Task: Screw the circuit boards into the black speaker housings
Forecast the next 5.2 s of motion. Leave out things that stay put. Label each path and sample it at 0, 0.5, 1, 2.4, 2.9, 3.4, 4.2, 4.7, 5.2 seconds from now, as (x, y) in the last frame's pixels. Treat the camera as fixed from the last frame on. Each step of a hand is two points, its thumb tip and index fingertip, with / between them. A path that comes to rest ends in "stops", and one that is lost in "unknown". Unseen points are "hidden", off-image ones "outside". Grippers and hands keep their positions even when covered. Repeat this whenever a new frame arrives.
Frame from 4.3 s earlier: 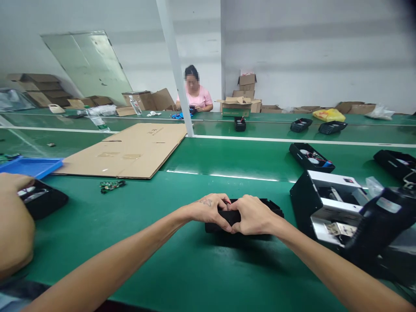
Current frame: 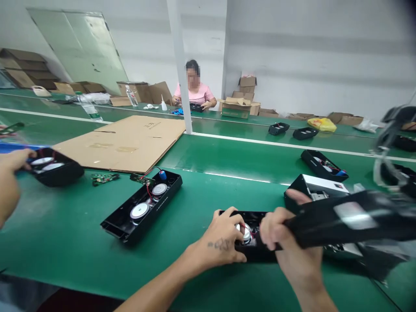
black speaker housing: (252, 236) (262, 226) (248, 238) (243, 242) (240, 242) stops
black electric screwdriver: (338, 222) (364, 241) (355, 239) (362, 248) (387, 283) (371, 284) outside (366, 282) outside
left hand: (247, 263)/(241, 250) (245, 245)/(236, 230) (235, 261)/(244, 242) (251, 258)/(253, 258) (247, 260)/(253, 259) (250, 265)/(252, 260) (250, 263)/(250, 259) (251, 264)/(250, 258) (251, 257)/(252, 261)
right hand: (286, 224)/(294, 197) (328, 227)/(339, 221) (327, 226)/(333, 221) (331, 230)/(336, 224) (337, 254)/(337, 242) (311, 248)/(316, 237) (406, 281)/outside (315, 251)/(320, 238) outside

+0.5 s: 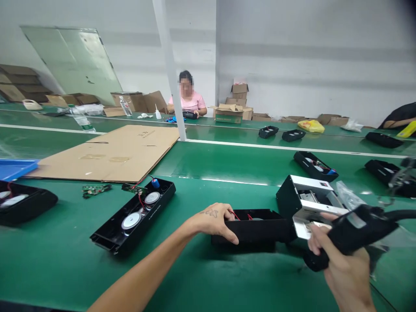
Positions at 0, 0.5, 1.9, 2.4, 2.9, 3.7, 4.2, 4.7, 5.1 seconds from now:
black speaker housing: (252, 229) (239, 242) (235, 246) (233, 247) (234, 248) (234, 247) (233, 249) stops
black electric screwdriver: (348, 236) (344, 234) (351, 239) (370, 265) (353, 270) (392, 284) (345, 263) outside (389, 269)
left hand: (237, 249)/(228, 235) (227, 267)/(235, 246) (243, 263)/(245, 262) (240, 265)/(244, 263) (243, 270)/(244, 264) (244, 268)/(242, 264) (244, 269)/(242, 263) (244, 262)/(244, 265) (242, 262)/(243, 264)
right hand: (310, 224)/(322, 218) (311, 224)/(317, 218) (315, 227)/(319, 222) (311, 249)/(313, 237) (290, 245)/(296, 234) (372, 268)/(382, 247) (295, 248)/(299, 235) (409, 291)/(400, 266) (340, 249)/(351, 235)

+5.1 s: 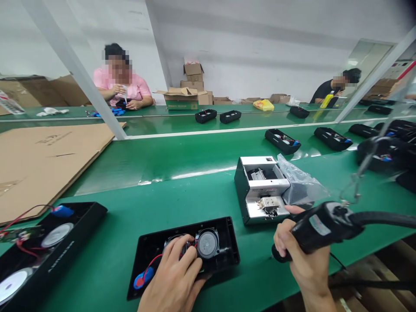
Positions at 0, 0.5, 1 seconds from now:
black speaker housing: (186, 257) (192, 242) (197, 240)
black electric screwdriver: (315, 231) (365, 182) (321, 194)
left hand: (200, 267)/(200, 269) (211, 254)/(204, 257) (216, 258)/(207, 253)
right hand: (281, 224)/(289, 207) (303, 175)/(320, 170) (282, 196)/(287, 183)

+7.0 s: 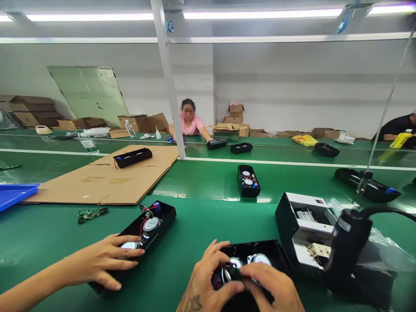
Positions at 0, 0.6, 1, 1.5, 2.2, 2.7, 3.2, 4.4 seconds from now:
black speaker housing: (252, 270) (248, 275) (246, 272) (250, 274) (248, 256) (245, 258) (250, 257) (244, 269)
black electric screwdriver: (347, 247) (347, 247) (347, 247) (347, 247) (347, 247) (347, 247) (347, 247) outside
green circuit board: (233, 274) (241, 277) (242, 284) (243, 292) hidden hidden hidden (247, 285)
left hand: (110, 283)/(130, 262) (224, 286)/(239, 288) (211, 284)/(229, 292) (232, 307)/(235, 290) (238, 284)/(227, 268) (237, 277)/(220, 261) (241, 278)/(223, 265) (223, 288)/(230, 289)
right hand: (250, 279)/(240, 277) (248, 273)/(244, 279) (266, 271)/(255, 282) (260, 296)/(244, 299) (247, 277)/(237, 268) (242, 278)/(243, 263) (239, 275)/(243, 268) (358, 234)/(374, 235)

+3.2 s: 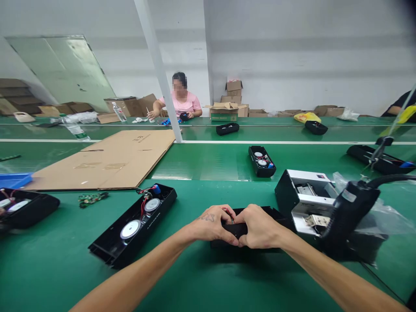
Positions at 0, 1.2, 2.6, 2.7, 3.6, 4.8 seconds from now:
black speaker housing: (250, 230) (250, 240) (248, 235) (249, 234) (250, 248) (249, 247)
black electric screwdriver: (346, 215) outside hidden hidden (356, 222) (360, 267)
green circuit board: hidden (246, 252) hidden hidden (251, 264) (250, 269)
left hand: (241, 248)/(225, 238) (225, 255)/(231, 256) (245, 267)/(253, 260) (243, 262)/(254, 256) (227, 265)/(229, 265) (230, 269)/(231, 268)
right hand: (240, 245)/(243, 239) (360, 204)/(375, 204) unknown

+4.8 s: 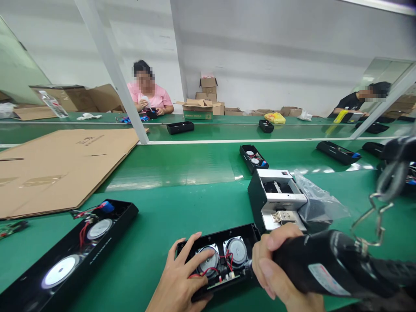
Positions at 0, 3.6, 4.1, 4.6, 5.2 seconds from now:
black speaker housing: (220, 260) (210, 163) stops
black speaker housing: (70, 260) (206, 260) (212, 260) (212, 263) (209, 267)
black electric screwdriver: (315, 264) (300, 212) stops
green circuit board: (83, 214) (184, 252) (212, 242) (203, 254) (224, 253)
left hand: (204, 285)/(204, 285) (170, 258)/(175, 251) (189, 256)/(201, 258) (183, 256)/(199, 237) (195, 250)/(201, 247)

